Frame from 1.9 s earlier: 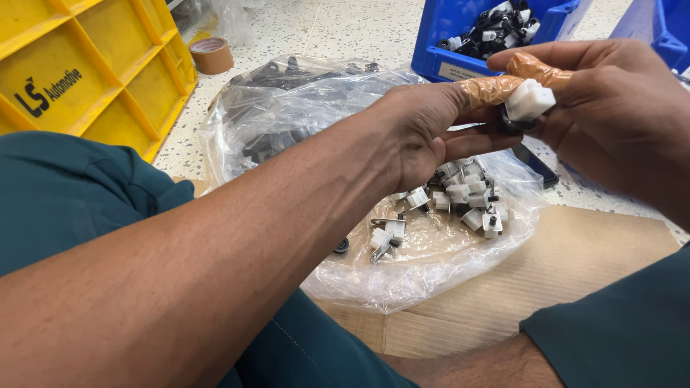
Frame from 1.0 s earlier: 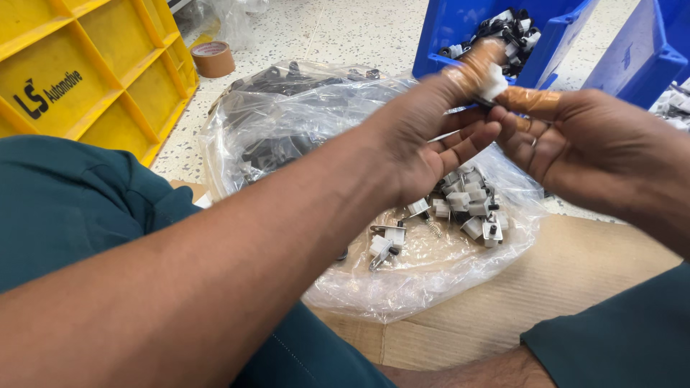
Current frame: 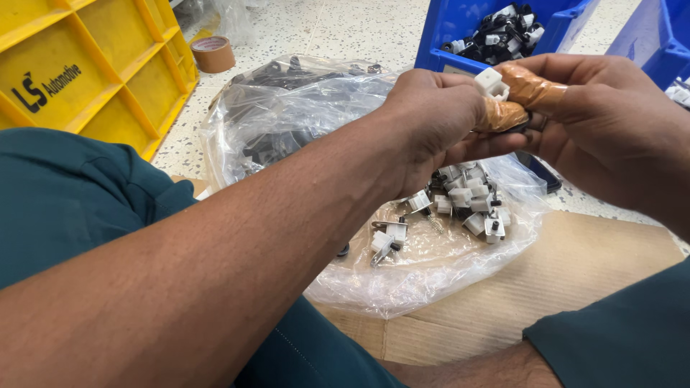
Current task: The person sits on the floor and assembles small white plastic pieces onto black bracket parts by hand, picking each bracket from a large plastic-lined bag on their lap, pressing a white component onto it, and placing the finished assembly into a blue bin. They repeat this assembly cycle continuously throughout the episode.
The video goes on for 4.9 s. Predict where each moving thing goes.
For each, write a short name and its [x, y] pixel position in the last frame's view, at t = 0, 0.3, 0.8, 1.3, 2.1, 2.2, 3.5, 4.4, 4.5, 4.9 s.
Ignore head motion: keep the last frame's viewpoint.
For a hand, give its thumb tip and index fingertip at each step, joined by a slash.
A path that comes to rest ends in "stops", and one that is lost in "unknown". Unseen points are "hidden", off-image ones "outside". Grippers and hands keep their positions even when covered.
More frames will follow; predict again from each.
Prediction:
white plastic switch piece: [491, 83] [503, 81] [489, 103] hidden hidden hidden hidden hidden hidden hidden
black oval bracket: [517, 126] [528, 122] [505, 147] hidden hidden hidden hidden hidden hidden hidden
white plastic switch piece: [396, 232] [396, 232] [396, 232] [396, 232] [426, 221] [456, 168] [516, 84] [512, 82] [516, 82] [501, 71]
black oval bracket: [342, 250] [342, 250] [342, 250] [342, 250] [385, 175] [411, 108] [487, 76] [503, 102] [502, 120] [489, 102]
left hand: [495, 111]/[502, 106] [502, 113]/[506, 105] [501, 121]/[496, 129] [357, 127]/[361, 126] [389, 159]/[380, 163] [415, 104]/[413, 107] [477, 90]/[492, 84] [485, 93]/[496, 105] [476, 106]/[482, 102] [462, 96]/[484, 69]
right hand: [528, 81]/[500, 79] [527, 69]/[499, 79] [520, 110]/[489, 121] [491, 127]/[468, 120] [416, 233]/[417, 216] [455, 190]/[439, 168] [531, 99]/[514, 80] [519, 99]/[512, 75] [528, 104]/[513, 83] [523, 101]/[501, 98]

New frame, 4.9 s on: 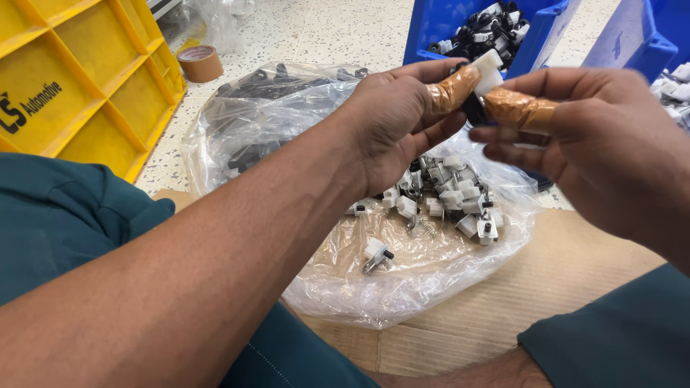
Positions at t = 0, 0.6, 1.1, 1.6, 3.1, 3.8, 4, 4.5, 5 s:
white plastic switch piece: [486, 71] [503, 104] [518, 99] [531, 119] [473, 85] [489, 91] [475, 98] hidden hidden
black oval bracket: [472, 106] [496, 131] [505, 124] [514, 144] [499, 116] [507, 138] [497, 138] hidden hidden
left hand: [449, 97]/[471, 69] [484, 90]/[498, 108] [500, 83]/[499, 99] [515, 101]/[513, 125] [479, 89]/[497, 108] [499, 103]/[500, 118] [495, 112]/[494, 127] [323, 159]/[325, 160] [312, 223]/[315, 205]
right hand: [510, 100]/[489, 98] [531, 69]/[497, 76] [531, 94]/[499, 80] [525, 72]/[491, 83] [513, 88]/[495, 91] [514, 86]/[485, 85] [514, 90]/[485, 102] [457, 114]/[444, 110] [374, 263]/[373, 236]

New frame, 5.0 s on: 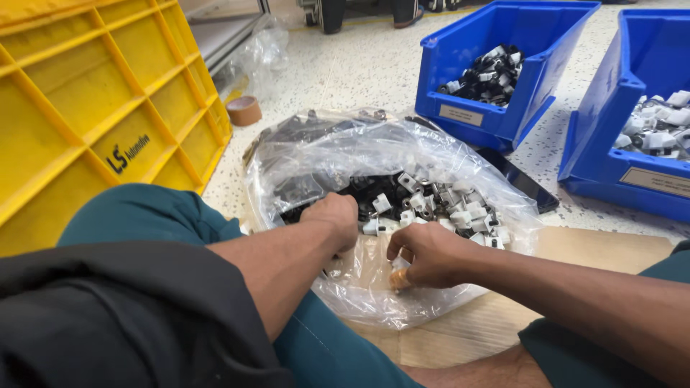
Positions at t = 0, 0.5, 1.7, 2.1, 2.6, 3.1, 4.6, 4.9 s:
white plastic switch piece: [402, 262] [404, 247] [451, 158] [467, 130] [466, 130] [464, 131] [469, 136] [489, 149]
black oval bracket: hidden hidden [431, 166] [446, 126] [474, 139] [453, 156] [468, 155] [483, 167]
left hand: [339, 245]/[341, 229] [378, 190]/[379, 192] [435, 149]/[444, 152] [445, 135]/[461, 129] [443, 163]/[450, 133] [441, 153]/[442, 142] [462, 120]/[476, 136] [475, 134]/[483, 147]
right hand: [397, 282]/[396, 257] [411, 261]/[391, 245] [474, 169]/[458, 151] [495, 139]/[471, 123] [496, 148]/[475, 146] [490, 142]/[476, 124] [492, 107]/[465, 119] [483, 114]/[463, 123]

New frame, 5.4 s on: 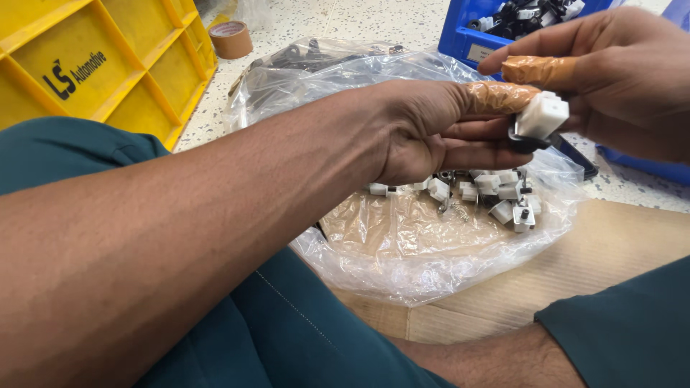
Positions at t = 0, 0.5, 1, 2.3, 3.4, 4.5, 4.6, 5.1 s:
white plastic switch piece: [542, 115] [479, 77] [487, 71] hidden hidden hidden hidden hidden
black oval bracket: [526, 141] [458, 80] hidden hidden hidden hidden hidden hidden
white plastic switch piece: [438, 190] [438, 190] [438, 190] [438, 190] [505, 133] [529, 85] [543, 67] [507, 88]
black oval bracket: hidden hidden hidden hidden [420, 142] [440, 103] [454, 100] [477, 98]
left hand: [528, 97]/[521, 113] [489, 101]/[479, 89] [492, 85]/[503, 108] [382, 118]/[381, 105] [422, 143]/[419, 144] [443, 87]/[452, 98] [456, 92]/[462, 104] [485, 79]/[485, 100]
right hand: [530, 67]/[493, 75] [527, 81]/[496, 91] [523, 78]/[505, 87] [581, 11]/[560, 19] [513, 139]/[492, 119] [533, 92]/[520, 81] [545, 100]/[533, 57] [514, 109]/[508, 72]

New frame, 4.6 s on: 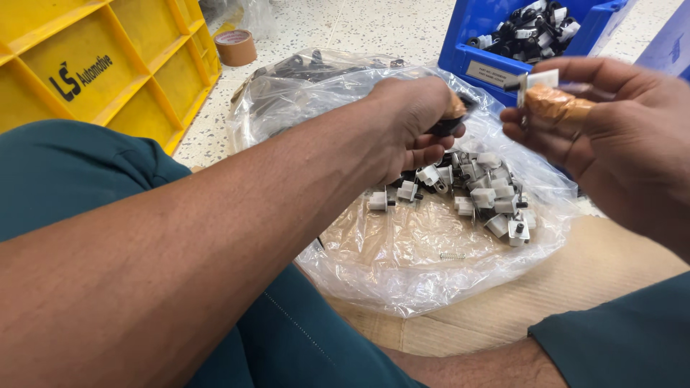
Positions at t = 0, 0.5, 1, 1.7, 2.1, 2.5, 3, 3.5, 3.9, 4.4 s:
white plastic switch piece: [539, 85] [505, 104] [533, 79] [537, 77] [527, 73] [515, 59] [516, 98] [558, 82] [558, 114] [542, 117]
black oval bracket: [453, 114] [475, 113] [504, 75] [516, 91] [499, 105] [508, 96] [513, 123] [543, 110] [541, 136] [524, 140]
left hand: [455, 106]/[460, 118] [483, 94]/[482, 115] [487, 91]/[503, 85] [488, 85]/[496, 112] [482, 108]/[499, 94] [491, 80]/[504, 61] [496, 88]/[519, 100] [529, 65]/[546, 79] [545, 90]/[544, 109] [521, 100]/[521, 120]
right hand: [541, 117]/[530, 75] [511, 125]/[506, 89] [544, 95]/[521, 69] [550, 98]/[530, 78] [549, 106]/[528, 72] [543, 83]/[515, 90] [544, 61]/[512, 83] [571, 47]/[526, 55] [565, 59]/[525, 65] [545, 65]/[507, 86]

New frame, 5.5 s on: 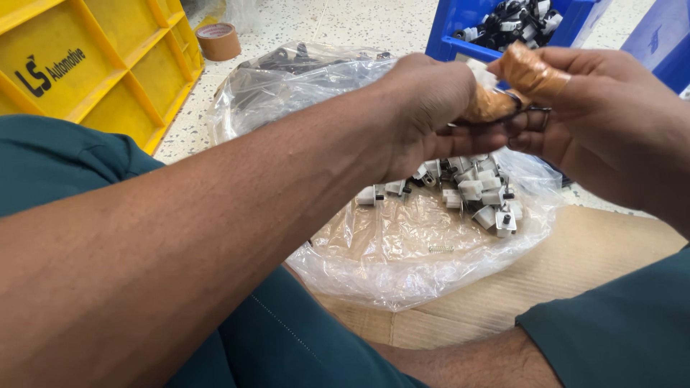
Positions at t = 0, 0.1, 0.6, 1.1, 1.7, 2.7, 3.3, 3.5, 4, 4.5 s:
white plastic switch piece: [482, 75] [490, 79] [495, 86] [501, 93] [483, 81] outside outside outside hidden hidden
black oval bracket: [515, 105] [516, 121] [523, 129] [522, 130] [463, 87] hidden hidden hidden hidden hidden
white plastic switch piece: hidden hidden hidden hidden hidden hidden [445, 166] [477, 141] [499, 118] [491, 114]
black oval bracket: hidden hidden hidden hidden hidden hidden hidden hidden [432, 128] [461, 108]
left hand: [491, 89]/[503, 105] [500, 94]/[508, 111] [515, 103]/[519, 122] [509, 106]/[512, 126] [483, 109]/[483, 87] [333, 165]/[335, 172] [280, 233]/[288, 228] [339, 206]/[331, 196] [441, 119]/[443, 138] [460, 117]/[466, 123]
right hand: [521, 68]/[490, 78] [522, 92]/[501, 85] [521, 74]/[494, 82] [526, 85]/[497, 89] [521, 93]/[490, 108] [454, 182]/[449, 161] [454, 176]/[444, 159] [484, 137]/[475, 136] [501, 131]/[491, 110] [491, 129]/[488, 106]

